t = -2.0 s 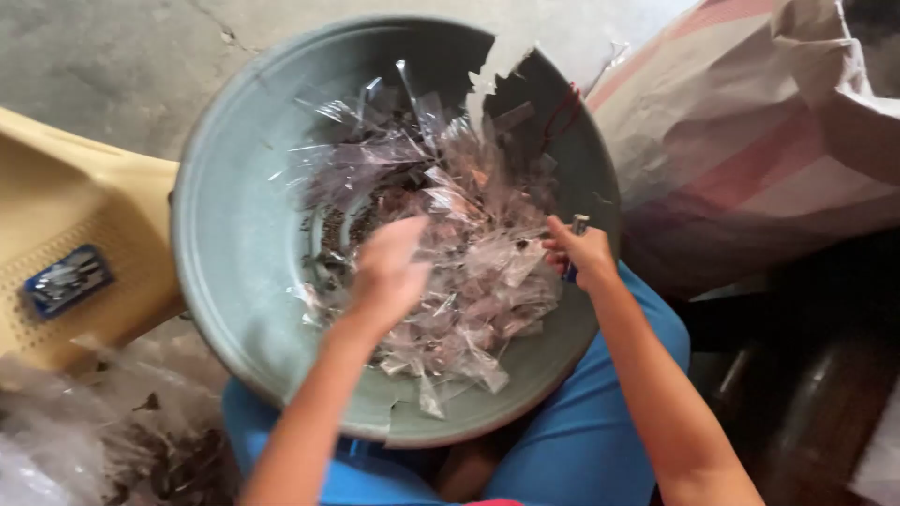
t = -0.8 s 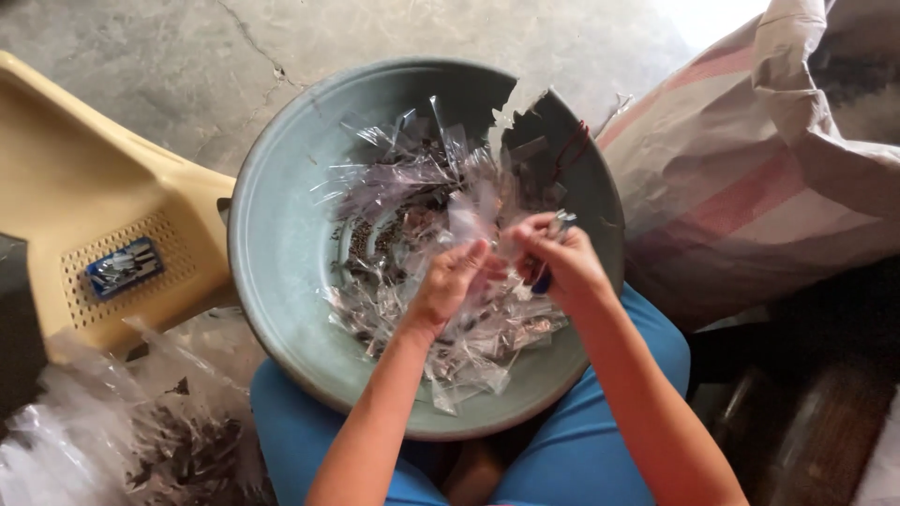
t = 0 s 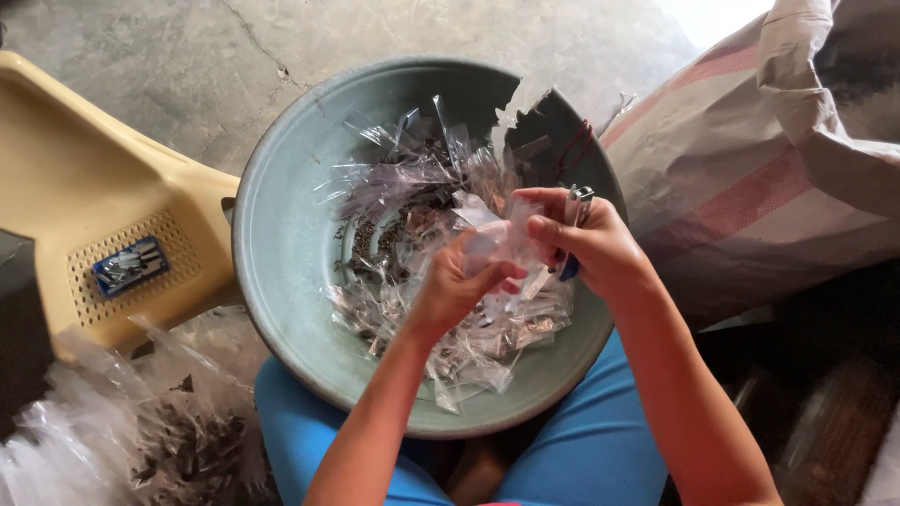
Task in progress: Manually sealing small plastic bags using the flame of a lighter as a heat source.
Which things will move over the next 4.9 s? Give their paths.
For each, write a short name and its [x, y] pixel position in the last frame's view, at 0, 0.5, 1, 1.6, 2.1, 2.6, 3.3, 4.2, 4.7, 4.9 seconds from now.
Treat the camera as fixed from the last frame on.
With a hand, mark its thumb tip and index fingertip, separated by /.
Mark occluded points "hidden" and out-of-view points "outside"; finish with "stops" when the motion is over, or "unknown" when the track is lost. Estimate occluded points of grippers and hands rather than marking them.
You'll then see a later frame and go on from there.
small metal stapler with blue end: [575, 225] [565, 228] [569, 223] [590, 210] [576, 220] [574, 232] [696, 211] [593, 236] [551, 241] [553, 225]
bunch of small clear plastic packets: [506, 253] [504, 266] [504, 258] [513, 251] [503, 255] [510, 263] [610, 216] [519, 265] [501, 240] [499, 252]
left hand: [515, 267]/[507, 238] [501, 297]/[511, 258] [490, 250]/[490, 199] [488, 265]/[508, 232] [517, 243]/[518, 243] [484, 210]/[503, 275] [530, 283]/[522, 275] [520, 267]/[530, 242] [499, 244]/[504, 269] [509, 263]/[507, 282]
right hand: [533, 226]/[527, 200] [531, 244]/[520, 223] [530, 230]/[522, 191] [545, 204]/[546, 194] [518, 236]/[522, 202] [526, 245]/[516, 200] [637, 210]/[649, 202] [541, 242]/[546, 231] [535, 211]/[528, 197] [559, 182]/[525, 214]

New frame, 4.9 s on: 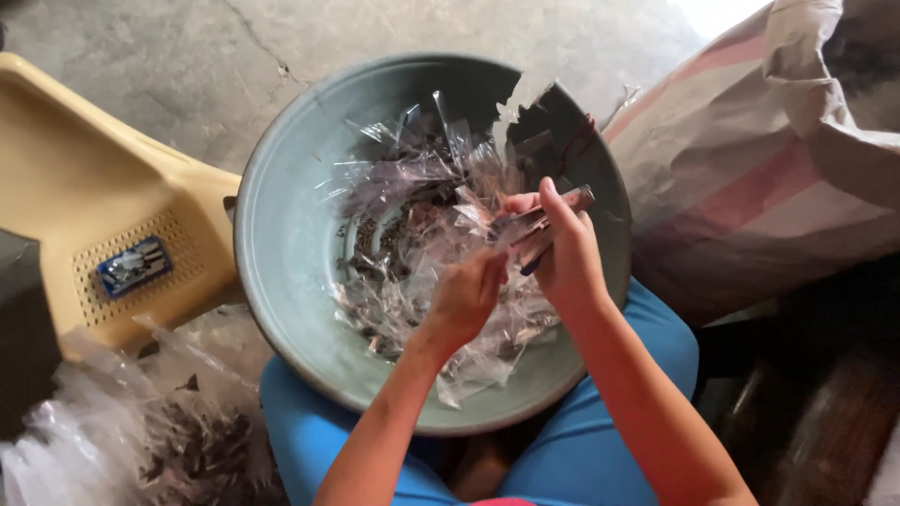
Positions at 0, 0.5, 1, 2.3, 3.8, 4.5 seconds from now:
small metal stapler with blue end: [546, 225] [595, 217] [548, 301] [627, 271] [602, 237] [584, 244]
bunch of small clear plastic packets: [492, 253] [253, 372] [50, 474] hidden hidden hidden
bunch of small clear plastic packets: hidden hidden hidden [572, 271] [522, 259] [505, 240]
left hand: [503, 263]/[501, 283] [281, 400]/[281, 363] [97, 467]/[44, 455] [468, 244]/[466, 240] [547, 291]/[541, 237] [516, 257]/[512, 233]
right hand: [550, 183]/[517, 214] [578, 196]/[574, 222] [536, 314]/[542, 313] [593, 259]/[597, 252] [543, 246]/[548, 241] [575, 209]/[544, 205]

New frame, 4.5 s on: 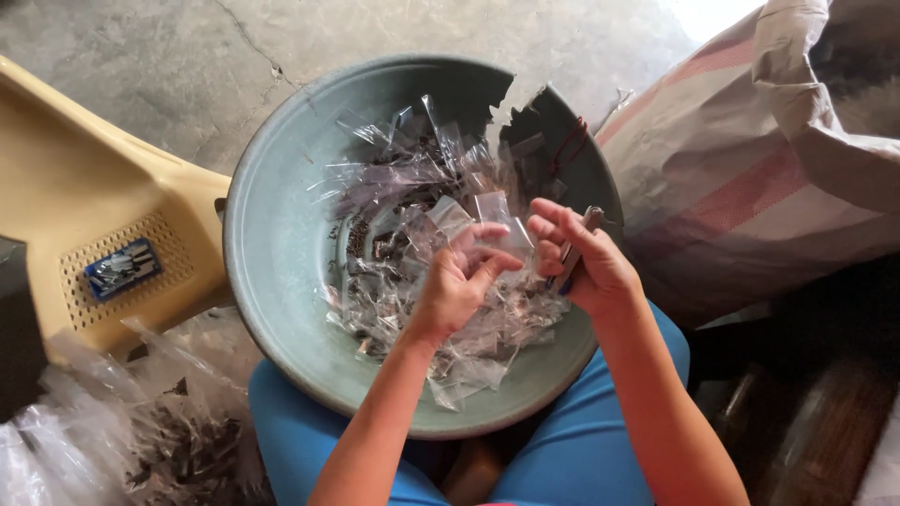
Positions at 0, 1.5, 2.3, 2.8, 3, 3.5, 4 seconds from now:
small metal stapler with blue end: [579, 243] [575, 233] [578, 246] [645, 246] [634, 251] [602, 251] [580, 232]
bunch of small clear plastic packets: [499, 239] [510, 250] [515, 279] [554, 250] [557, 224] [549, 246] [523, 249]
left hand: [510, 256]/[507, 232] [507, 262]/[524, 245] [518, 318]/[527, 285] [436, 261]/[438, 251] [429, 239]/[407, 233] [458, 215]/[453, 218] [526, 251]/[521, 249]
right hand: [571, 208]/[540, 204] [538, 242]/[526, 208] [538, 262]/[538, 249] [598, 269]/[605, 261] [585, 268]/[590, 263] [559, 263]/[563, 254] [531, 241]/[535, 223]

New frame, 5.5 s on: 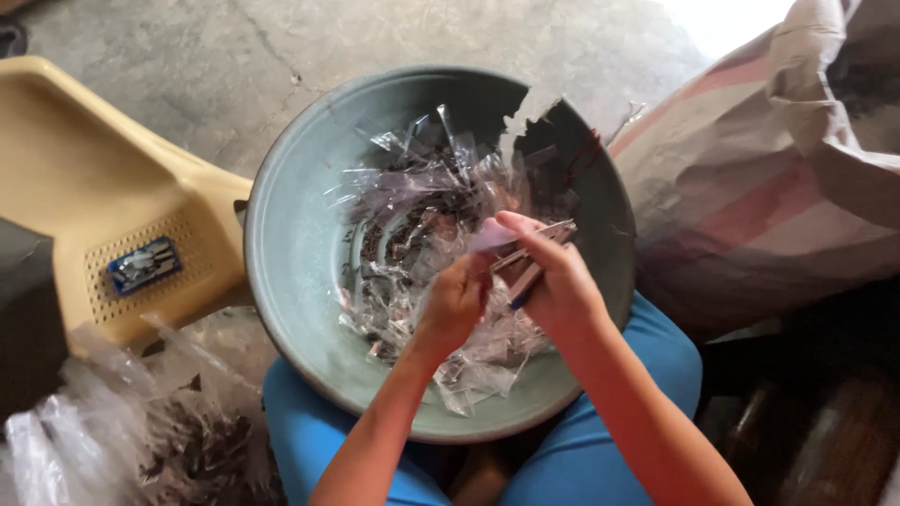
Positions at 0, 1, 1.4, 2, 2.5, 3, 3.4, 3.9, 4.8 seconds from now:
small metal stapler with blue end: [537, 253] [502, 372] [536, 301] [572, 294] [571, 252] [613, 246] [558, 272] [601, 291] [586, 246]
bunch of small clear plastic packets: [491, 253] outside [52, 449] hidden hidden hidden hidden hidden hidden
bunch of small clear plastic packets: hidden hidden hidden [518, 295] [512, 252] [520, 268] [484, 277] [510, 301] [511, 242]
left hand: [482, 259]/[491, 292] outside [362, 328]/[337, 319] [445, 263]/[442, 266] [501, 256]/[507, 259] [452, 283]/[458, 288] [432, 280]/[427, 266] [387, 302]/[383, 301] [508, 232]/[475, 182]
right hand: [517, 222]/[503, 214] [500, 382]/[508, 371] [523, 311]/[522, 303] [546, 291]/[546, 285] [540, 242]/[540, 226] [569, 239]/[568, 240] [535, 290]/[531, 288] [564, 298]/[564, 291] [531, 251]/[535, 223]

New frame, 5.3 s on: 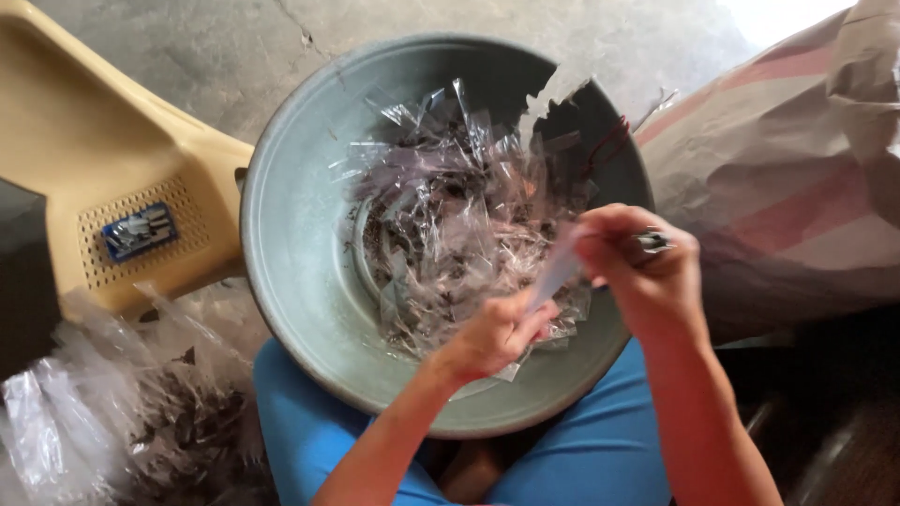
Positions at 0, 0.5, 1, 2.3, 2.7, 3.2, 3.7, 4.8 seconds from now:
small metal stapler with blue end: [645, 246] [643, 258] [590, 258] [631, 234] [663, 230] [632, 238] [577, 242] [558, 302]
bunch of small clear plastic packets: [553, 274] [562, 256] [529, 269] [557, 285] [537, 271] [551, 280] [530, 258] [31, 442]
left hand: [541, 314]/[541, 301] [394, 266]/[363, 256] [451, 220]/[427, 208] [537, 306]/[544, 279] [475, 307]/[478, 299] [558, 275]/[554, 314] [525, 269]/[522, 301] [58, 457]/outside
right hand: [582, 241]/[584, 236] [594, 251]/[601, 252] [541, 260]/[546, 253] [570, 244]/[576, 230] [589, 237]/[597, 230] [571, 255]/[573, 242] [577, 211]/[544, 215] [547, 315]/[559, 302]

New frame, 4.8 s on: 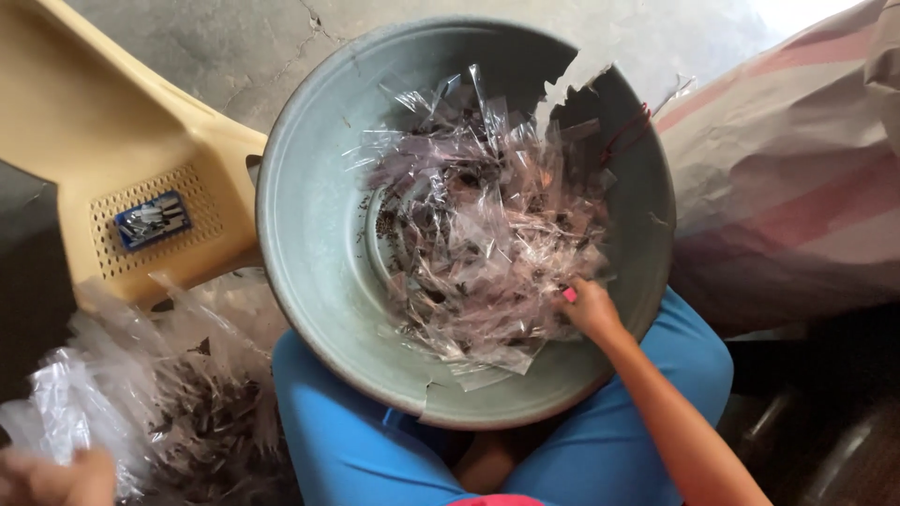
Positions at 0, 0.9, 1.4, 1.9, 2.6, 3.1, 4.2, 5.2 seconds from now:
small metal stapler with blue end: [568, 292] [623, 269] [663, 251] [749, 222] [628, 242] [715, 239] [748, 250] [632, 258]
bunch of small clear plastic packets: hidden [477, 211] [556, 196] [579, 229] [548, 263] [593, 246] [645, 240] [551, 281]
left hand: [75, 443]/[2, 461] [486, 234]/[478, 238] [537, 221]/[541, 210] [485, 245]/[481, 235] [548, 251]/[540, 204] [479, 282]/[489, 272] [517, 273]/[523, 266] [553, 296]/[562, 252]
right hand: [556, 306]/[569, 292] [594, 257]/[594, 252] [612, 243]/[619, 200] [719, 172]/[727, 176] [577, 237]/[573, 225] [649, 235]/[661, 231] [692, 230]/[705, 229] [568, 265]/[575, 246]

